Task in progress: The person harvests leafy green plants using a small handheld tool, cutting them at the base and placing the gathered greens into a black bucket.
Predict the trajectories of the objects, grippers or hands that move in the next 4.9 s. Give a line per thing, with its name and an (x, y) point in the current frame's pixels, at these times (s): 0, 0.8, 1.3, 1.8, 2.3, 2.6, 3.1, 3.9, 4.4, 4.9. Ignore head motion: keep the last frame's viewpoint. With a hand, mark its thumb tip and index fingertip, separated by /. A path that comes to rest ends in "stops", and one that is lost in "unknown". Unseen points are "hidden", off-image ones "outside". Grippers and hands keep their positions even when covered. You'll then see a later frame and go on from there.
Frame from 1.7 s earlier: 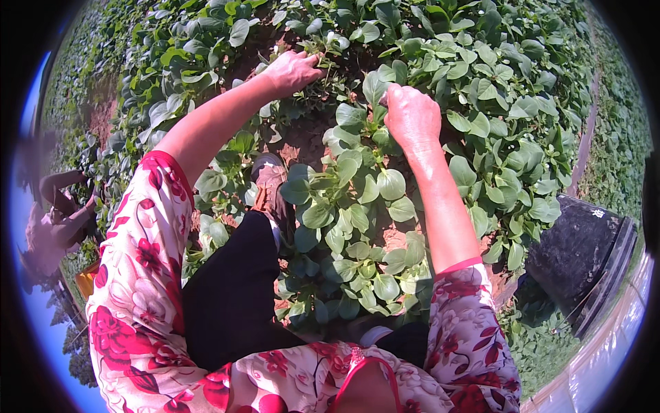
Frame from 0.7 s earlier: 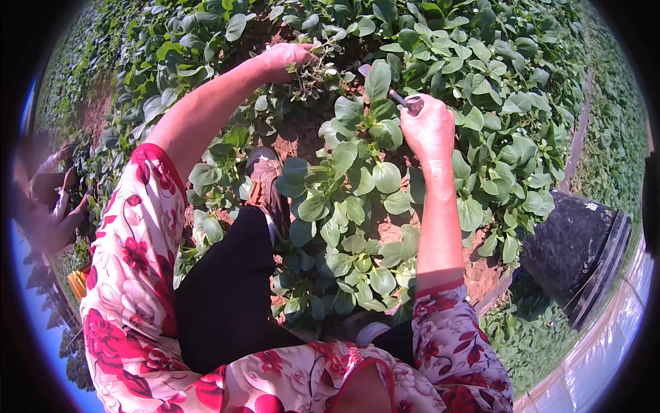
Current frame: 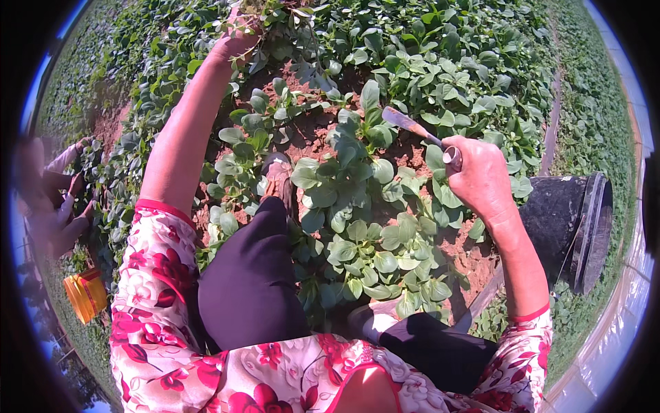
small metal hand weeding tool: (421, 131) (476, 246) (493, 306) (477, 301) (499, 320) (459, 337) (452, 333) (370, 205) (287, 190) (413, 204)
bunch of pulled greens: (276, 26) (603, 246) (587, 249) (587, 249) (587, 249) (587, 249) (587, 249) (587, 249) (587, 249) hidden
left hand: (281, 6)/outside (611, 257)/(622, 234) (412, 47)/(409, 47) (307, 101)/(304, 91) (380, 78)/(380, 79) (571, 192)/(558, 184) (598, 240)/(597, 221) (379, 186)/(390, 197) (287, 166)/(312, 175) (425, 187)/(433, 194)
right hand: (455, 161)/(449, 149) (490, 319)/(490, 314) (498, 332)/(503, 325) (491, 338)/(496, 321) (499, 337)/(502, 335) (457, 349)/(459, 345) (449, 344)/(450, 342) (461, 286)/(468, 278) (467, 278)/(470, 276) (606, 226)/(608, 221)

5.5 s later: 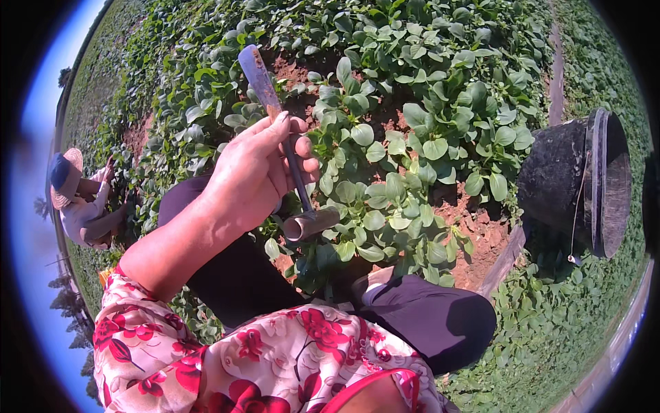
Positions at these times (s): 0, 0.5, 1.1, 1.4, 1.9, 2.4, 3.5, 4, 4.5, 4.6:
small metal hand weeding tool: (283, 134) (344, 111) (334, 155) (318, 175) (311, 162) (318, 162) hidden hidden hidden hidden
small low stool: hidden (330, 325) (404, 323) (448, 317) (395, 196) (400, 209) (415, 192) stops
left hand: (278, 117)/(296, 127) (343, 100)/(352, 113) (342, 155)/(341, 168) (324, 182)/(324, 193) (318, 162)/(321, 173) (319, 166)/(320, 176) unknown
right hand: (407, 285)/(411, 281) (349, 278)/(357, 275) (358, 382)/(370, 373) (453, 371)/(476, 354) (438, 219)/(423, 195) (432, 216)/(430, 206) outside outside (595, 276)/(581, 279) (592, 264)/(577, 270)

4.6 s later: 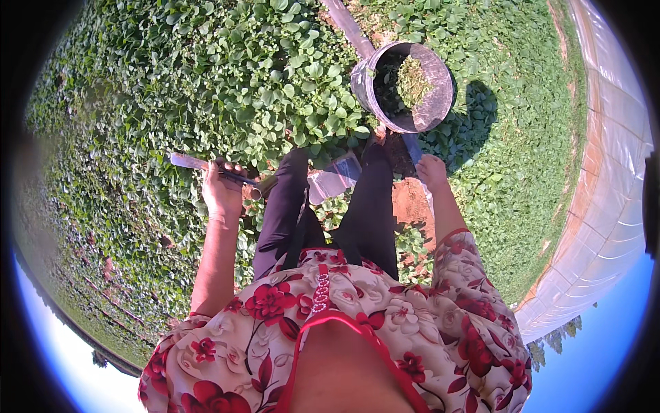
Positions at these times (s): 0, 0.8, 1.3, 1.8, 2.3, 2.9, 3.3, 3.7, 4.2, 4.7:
small metal hand weeding tool: (219, 171) (303, 164) (274, 154) (318, 111) (319, 97) (403, 102) (391, 130) (389, 130) (384, 115) (383, 130)
black bucket: (402, 88) (405, 87) (365, 4) (350, 3) (335, 3) stops
left hand: (211, 161)/(220, 160) (303, 159)/(310, 160) (270, 146)/(276, 147) (317, 107)/(323, 108) (310, 93)/(318, 95) (375, 103)/(374, 101) (378, 110)/(383, 105) (369, 106)/(370, 99) (366, 104)/(368, 100) (371, 115)/(372, 99)
right hand: (421, 154)/(420, 154) (409, 125)/(407, 121) (392, 37)/(390, 37) (356, 8)/(356, 4) (337, 111)/(335, 98) (408, 115)/(409, 111) (393, 144)/(395, 140) (392, 142)/(393, 137) (388, 126)/(388, 120) (386, 139)/(387, 135)

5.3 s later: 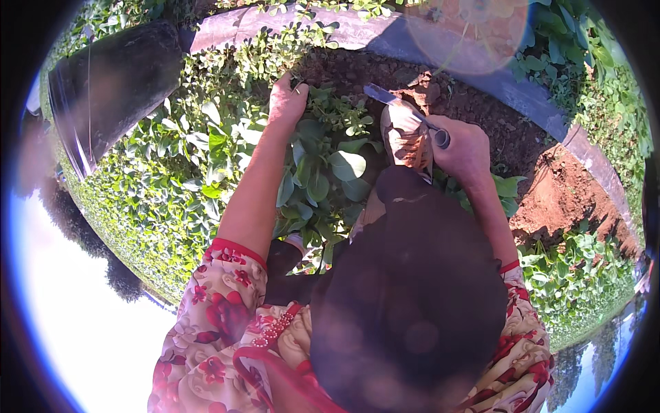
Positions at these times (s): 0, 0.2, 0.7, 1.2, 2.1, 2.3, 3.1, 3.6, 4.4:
small metal hand weeding tool: (406, 109) (399, 119) (354, 90) (401, 115) (389, 114) (398, 129) (379, 115) (332, 100) (344, 110)
clump of small-leaved weeds: (289, 62) (288, 61) (294, 67) (290, 71) (301, 86) (311, 91) (292, 99) (291, 98) (266, 118)
left hand: (306, 86)/(302, 78) (304, 89)/(301, 78) (342, 90)/(298, 86) (315, 110)/(290, 87) (324, 118)/(291, 98) (345, 123)/(303, 103) (295, 117)/(297, 99) (293, 119)/(291, 104) (270, 126)/(277, 120)
right hand: (431, 135)/(425, 121) (426, 139)/(418, 126) (371, 101)/(369, 96) (431, 134)/(424, 122) (413, 137)/(409, 124) (418, 147)/(414, 135) (403, 142)/(395, 127) (346, 107)/(341, 101) (357, 116)/(354, 111)

